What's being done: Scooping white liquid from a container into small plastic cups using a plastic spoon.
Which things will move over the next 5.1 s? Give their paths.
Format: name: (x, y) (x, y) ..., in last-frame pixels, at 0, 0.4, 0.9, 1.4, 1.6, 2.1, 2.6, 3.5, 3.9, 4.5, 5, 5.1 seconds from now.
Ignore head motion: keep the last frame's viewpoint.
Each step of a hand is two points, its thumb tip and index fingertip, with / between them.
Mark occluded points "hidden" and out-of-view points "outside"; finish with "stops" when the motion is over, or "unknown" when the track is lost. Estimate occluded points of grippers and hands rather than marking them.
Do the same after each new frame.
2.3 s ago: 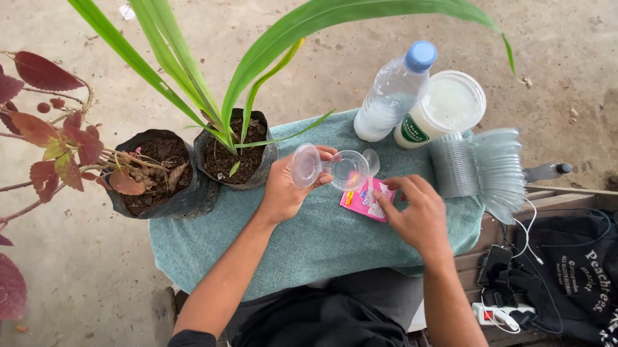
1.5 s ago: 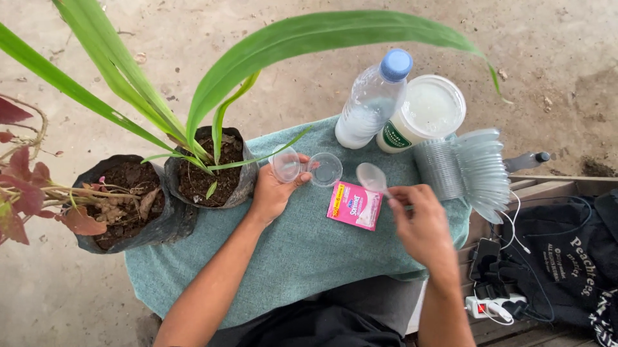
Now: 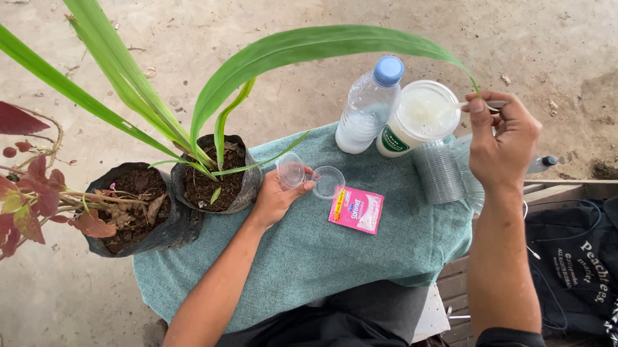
small clear plastic cup with hinged lid: (323, 180) (323, 180) (328, 191) (341, 193) (337, 191) (336, 188) (333, 178) stops
translucent white plastic spoon: (456, 106) (458, 108) (476, 137) (413, 182) (398, 182) (356, 197) (474, 128) (456, 115) (448, 144) (377, 180) (465, 112) (458, 112)
left hand: (314, 185)/(312, 174) (314, 185)/(312, 172) (318, 195)/(316, 182) (327, 195)/(324, 184) (323, 193)/(323, 180) (320, 185)/(321, 175) (319, 179)/(320, 170) stops
right hand: (472, 96)/(470, 98) (485, 96)/(479, 97) (517, 122)/(503, 126) (462, 165)/(449, 167) (448, 166)/(438, 167) (407, 213)/(402, 208) (519, 122)/(511, 122) (487, 103)/(481, 106) (492, 131)/(480, 133) (417, 182)/(416, 179) (492, 105)/(487, 106) (482, 106)/(476, 109)

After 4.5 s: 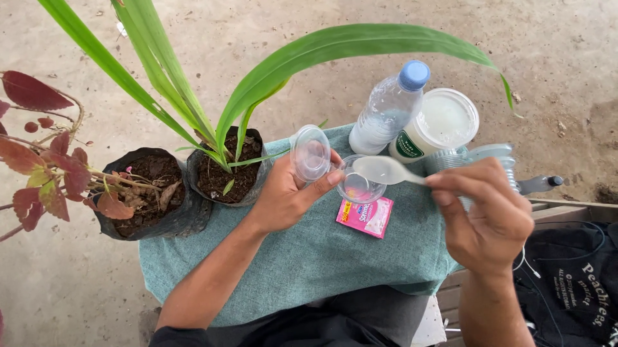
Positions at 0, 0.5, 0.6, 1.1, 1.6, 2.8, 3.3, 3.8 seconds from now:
translucent white plastic spoon: (409, 176) (490, 120) (482, 119) (475, 120) (461, 151) (494, 121) (470, 123) (469, 146)
right hand: (436, 186)/(435, 183) (513, 117)/(508, 118) (504, 117)/(496, 120) (505, 114)/(496, 117) (499, 144)/(488, 144) (525, 118)/(514, 119) (493, 118)/(487, 120) (506, 142)/(494, 144)

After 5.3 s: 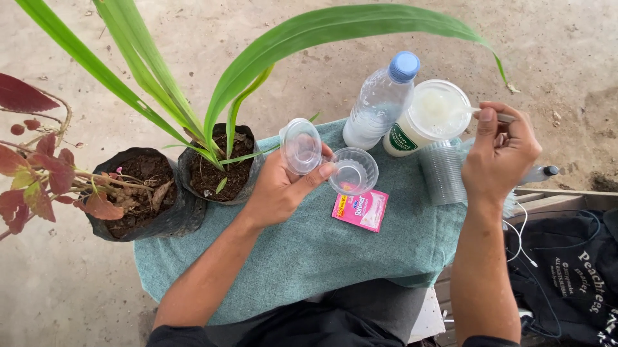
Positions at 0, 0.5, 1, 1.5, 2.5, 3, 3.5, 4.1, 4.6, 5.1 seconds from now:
translucent white plastic spoon: (467, 110) (468, 116) (423, 161) (419, 165) (464, 113) (462, 136) (388, 170) (454, 139) (470, 120) (463, 118)
right hand: (488, 105)/(482, 108) (504, 111)/(491, 114) (455, 157)/(448, 155) (450, 167)/(449, 166) (490, 105)/(482, 109) (505, 130)/(490, 131) (413, 174)/(409, 173) (495, 139)/(484, 136) (497, 121)/(491, 118) (483, 113)/(477, 115)

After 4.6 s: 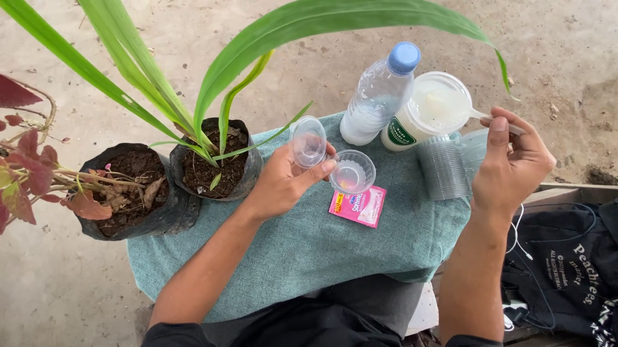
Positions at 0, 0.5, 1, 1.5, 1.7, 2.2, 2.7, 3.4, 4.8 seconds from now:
translucent white plastic spoon: (471, 113) (464, 111) (473, 126) (403, 167) (389, 170) (411, 164) (482, 107) (470, 110) (493, 126)
right hand: (499, 114)/(493, 111) (485, 106)/(478, 108) (510, 124)/(497, 125) (433, 163)/(426, 164) (416, 173)/(413, 172) (438, 172)/(436, 168) (514, 103)/(505, 104) (505, 107)/(495, 109) (528, 127)/(519, 126)

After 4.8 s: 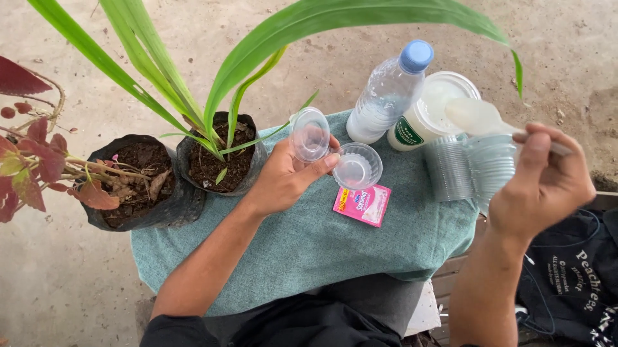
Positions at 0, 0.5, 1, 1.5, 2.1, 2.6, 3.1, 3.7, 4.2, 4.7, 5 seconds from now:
translucent white plastic spoon: (504, 127) (479, 107) (478, 111) (437, 153) (410, 161) (489, 111) (476, 112) (461, 142) (386, 168) (463, 137) (489, 110)
right hand: (540, 129)/(530, 128) (505, 106)/(499, 106) (511, 107)/(500, 109) (472, 153)/(467, 150) (436, 168)/(437, 164) (518, 112)/(512, 109) (498, 109)/(489, 109) (502, 141)/(490, 140) (404, 180)/(402, 176) (498, 144)/(490, 138) (523, 109)/(512, 107)

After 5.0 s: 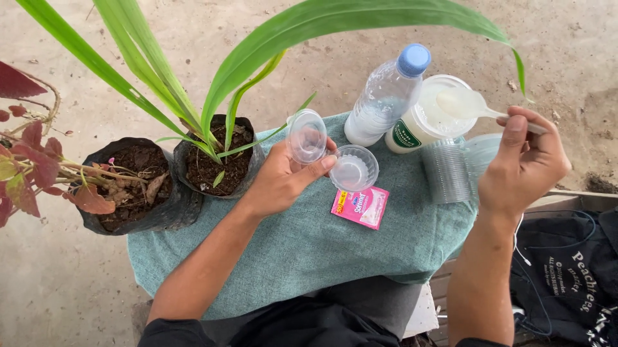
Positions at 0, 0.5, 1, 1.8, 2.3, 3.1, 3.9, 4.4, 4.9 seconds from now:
translucent white plastic spoon: (487, 113) (469, 114) (471, 135) (404, 170) (490, 118) (477, 115) (425, 158) (424, 164) (481, 118)
right hand: (520, 112)/(509, 111) (491, 110)/(484, 110) (511, 132)/(495, 131) (434, 183)/(428, 177) (523, 119)/(514, 115) (505, 115)/(497, 114) (460, 161)/(452, 156) (456, 170)/(453, 163) (512, 120)/(503, 117)

